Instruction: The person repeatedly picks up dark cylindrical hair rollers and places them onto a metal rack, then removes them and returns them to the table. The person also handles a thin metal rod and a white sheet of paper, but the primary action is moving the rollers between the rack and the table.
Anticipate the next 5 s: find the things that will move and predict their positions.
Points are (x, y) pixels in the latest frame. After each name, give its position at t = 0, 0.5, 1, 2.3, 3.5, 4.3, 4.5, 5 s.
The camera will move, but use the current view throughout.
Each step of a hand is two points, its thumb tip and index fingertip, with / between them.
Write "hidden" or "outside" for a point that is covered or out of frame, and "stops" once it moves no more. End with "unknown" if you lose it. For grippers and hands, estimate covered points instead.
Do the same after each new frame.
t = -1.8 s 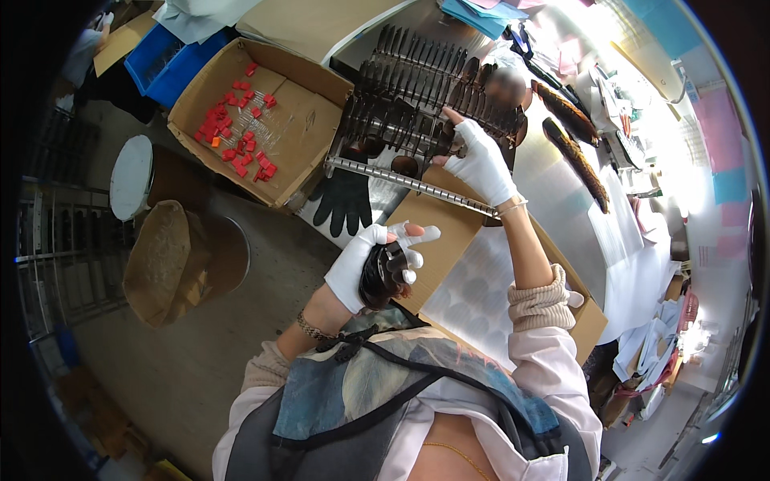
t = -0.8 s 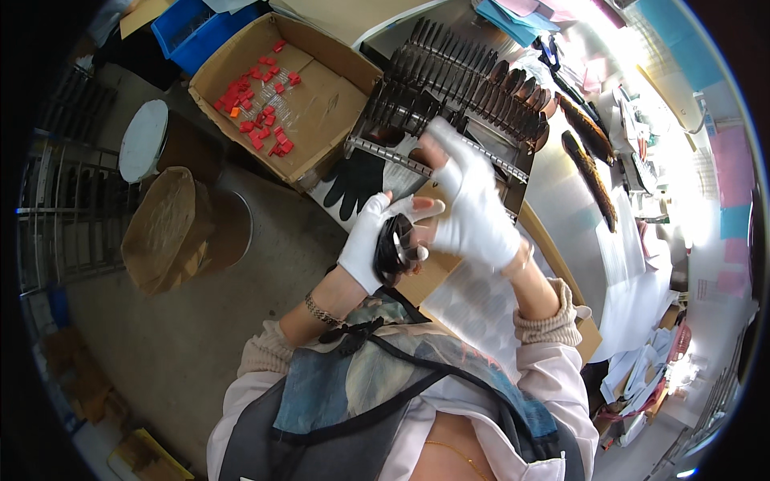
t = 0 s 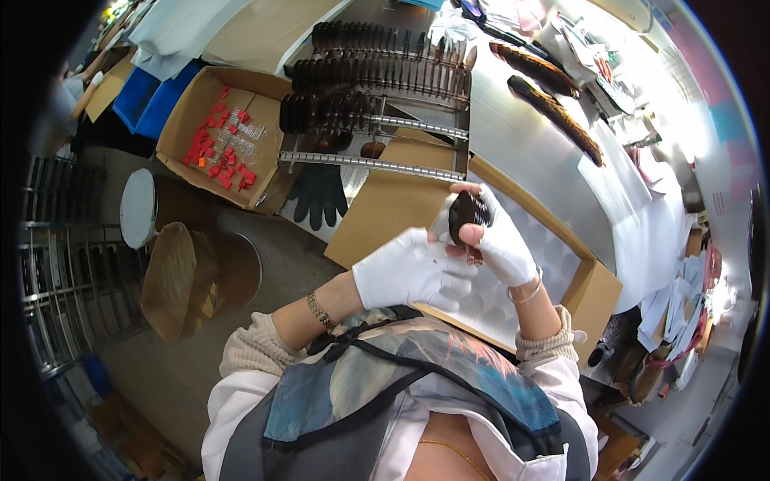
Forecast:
stack of dark lenses: (468, 220) (461, 223) (463, 216) (416, 137) (420, 140) (384, 120) (396, 124) (437, 131)
left hand: (433, 234)/(472, 251) (461, 259)/(471, 264) (432, 224)/(467, 236) (388, 150)/(426, 157) (417, 180)/(422, 196) (343, 160)/(345, 152) (371, 147)/(359, 103) (406, 146)/(419, 96)
right hand: (457, 236)/(450, 193) (440, 252)/(449, 194) (471, 251)/(456, 167) (415, 151)/(409, 109) (418, 138)/(417, 114) (382, 139)/(375, 110) (403, 143)/(394, 112) (445, 152)/(442, 117)

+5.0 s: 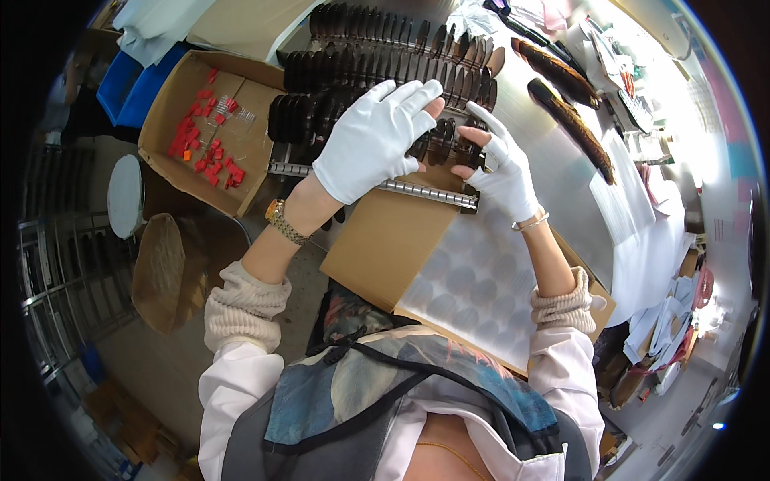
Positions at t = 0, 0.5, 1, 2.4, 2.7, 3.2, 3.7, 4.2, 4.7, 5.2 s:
stack of dark lenses: (450, 144) (459, 147) (453, 151) (471, 152) (477, 156) (463, 144) hidden hidden hidden hidden
left hand: (414, 161)/(435, 106) (428, 175)/(430, 112) (426, 177)/(443, 123) (429, 167)/(450, 115) (431, 162)/(453, 123) (428, 157)/(445, 114) (435, 158)/(450, 117) (561, 201)/(557, 142) (566, 119)/(552, 105) (572, 142)/(561, 125)
right hand: (457, 168)/(458, 131) (459, 165)/(477, 135) (453, 171)/(450, 126) (463, 173)/(476, 130) (466, 173)/(479, 124) (460, 163)/(465, 110) (444, 170)/(464, 111) (614, 169)/(616, 168) (616, 168)/(618, 162) (578, 120)/(584, 119)

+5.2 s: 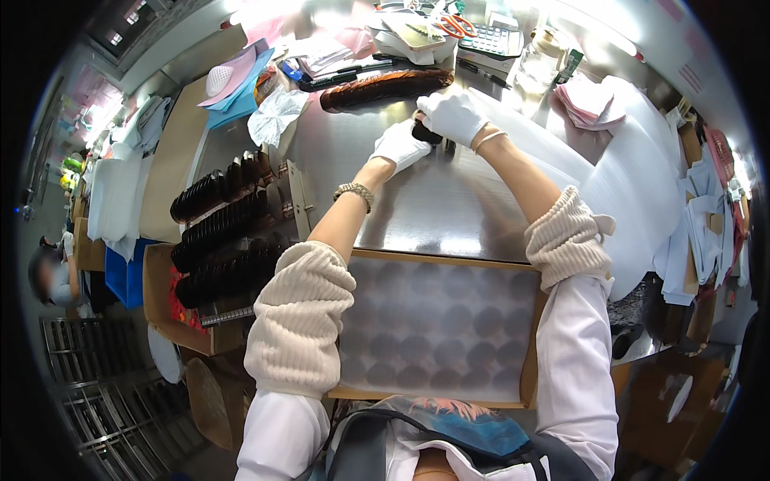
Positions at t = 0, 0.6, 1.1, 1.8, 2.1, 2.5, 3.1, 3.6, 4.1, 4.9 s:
stack of brown and amber lenses: (427, 130) (402, 155) (357, 196) (398, 273) (391, 358) (369, 373) (358, 378) (355, 392) (353, 403) (308, 408)
small stack of dark lenses: hidden hidden hidden hidden hidden hidden (353, 371) (344, 356) (348, 355) (298, 374)
white foam sheet: (529, 150) (479, 223) (439, 271) (413, 377) (418, 399) (409, 410) (385, 414) (379, 416) (384, 416) (339, 426)
left hand: (430, 144)/(418, 134) (362, 144)/(388, 129) (321, 183)/(335, 163) (370, 242)/(402, 237) (368, 315)/(391, 312) (334, 331)/(357, 325) (342, 345)/(363, 345) (346, 370)/(372, 369) (362, 385)/(378, 389) (293, 393)/(323, 392)
right hand: (418, 119)/(427, 110) (425, 145)/(428, 142) (448, 216)/(446, 214) (424, 244)/(433, 229) (370, 363)/(381, 326) (341, 398)/(341, 352) (351, 387)/(346, 351) (329, 376)/(342, 320) (328, 369)/(334, 334) (291, 407)/(297, 328)

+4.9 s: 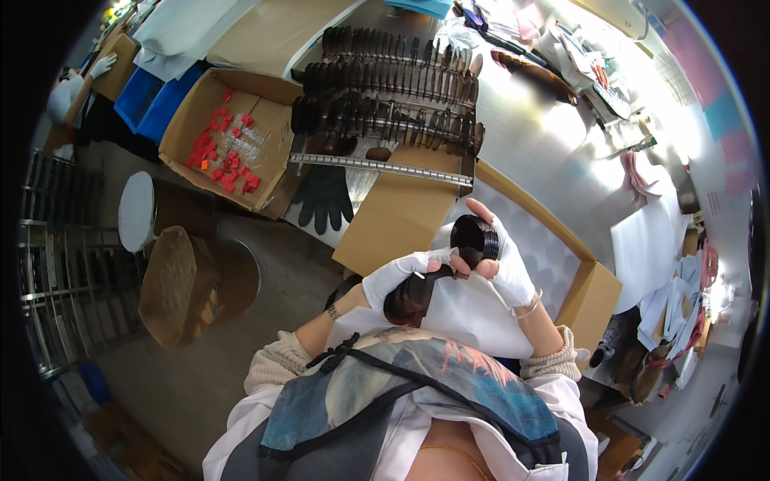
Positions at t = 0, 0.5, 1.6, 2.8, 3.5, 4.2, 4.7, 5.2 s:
stack of brown and amber lenses: (409, 298) (376, 315) (364, 299) (372, 300) (371, 301) (407, 276) (457, 253) (542, 249)
small stack of dark lenses: (474, 240) (408, 198) (301, 165) (338, 162) (313, 164) stops
white foam sheet: (463, 319) (437, 302) (399, 297) (419, 297) (419, 300) (436, 314) (439, 313) (475, 260)
left hand: (438, 266)/(464, 276) (411, 279)/(439, 263) (370, 258)/(400, 256) (377, 252)/(404, 259) (377, 252)/(405, 263) (399, 227)/(425, 234) (432, 217)/(461, 225) (515, 255)/(519, 259)
right hand: (484, 267)/(463, 201) (413, 201)/(414, 166) (311, 182)/(293, 155) (341, 183)/(337, 143) (379, 196)/(367, 145) (447, 310)/(456, 266) (461, 269)/(466, 226) (585, 240)/(577, 223)

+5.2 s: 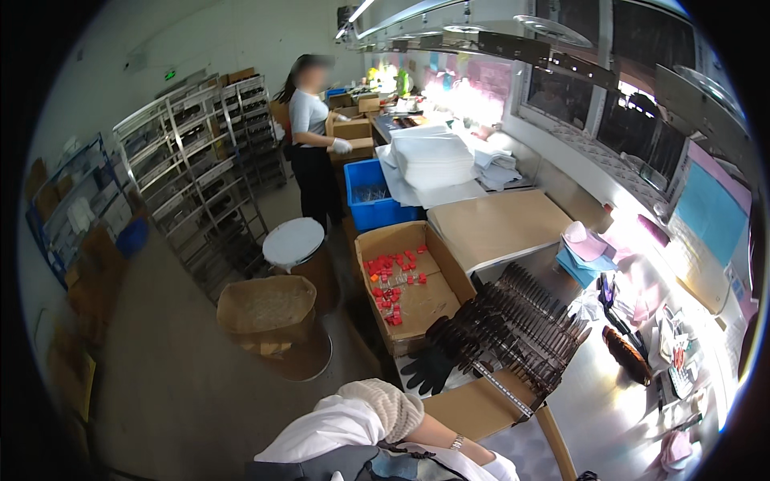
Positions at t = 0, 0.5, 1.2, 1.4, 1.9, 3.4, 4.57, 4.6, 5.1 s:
stack of brown and amber lenses: (549, 476) outside (484, 461) (491, 457) (500, 456) (503, 461) (487, 439) (485, 437) (485, 420)
white foam sheet: (496, 469) outside (535, 466) stops
left hand: outside (598, 454)/(605, 447) (502, 434)/(511, 450) (507, 426)/(517, 446) (506, 432)/(517, 446) outside (477, 461)/(483, 464) (475, 461)/(480, 465) (473, 442)/(475, 449)
right hand: outside/(590, 478) outside/(623, 479) (470, 473)/(504, 435) (472, 468)/(507, 433) (478, 461)/(525, 432) (491, 463)/(506, 447) (466, 454)/(497, 415) (465, 454)/(495, 414) (478, 424)/(499, 402)

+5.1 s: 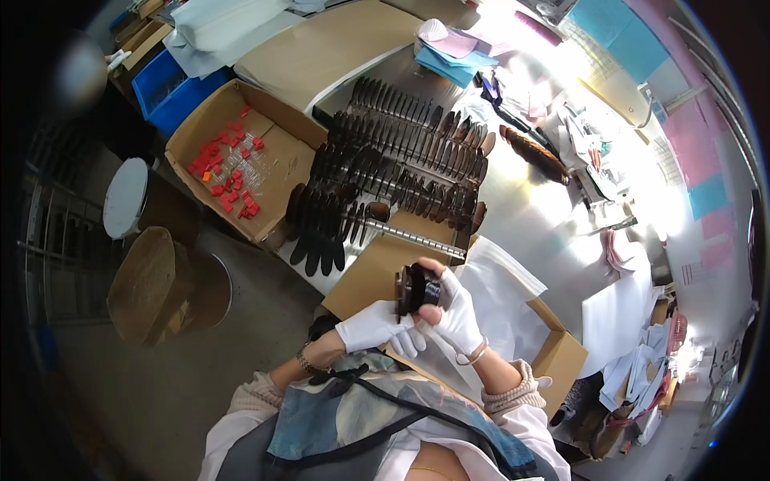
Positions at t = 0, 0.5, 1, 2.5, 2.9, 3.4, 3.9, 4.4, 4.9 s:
stack of brown and amber lenses: (417, 290) (329, 264) (308, 257) (381, 293) (436, 302) (460, 246) (441, 248) hidden hidden
left hand: (419, 318)/(425, 321) (354, 269)/(365, 279) (345, 251)/(353, 259) (412, 314)/(418, 310) (445, 332)/(443, 338) (412, 321)/(409, 324) (411, 311)/(415, 310) (441, 280)/(451, 237) (475, 283)/(468, 232)
right hand: (417, 308)/(422, 260) (431, 235)/(434, 208) (371, 241)/(373, 214) (426, 309)/(451, 249) (429, 328)/(442, 273) (439, 264)/(457, 241) (433, 272)/(435, 248) (519, 282)/(537, 263) (581, 387)/(576, 389)

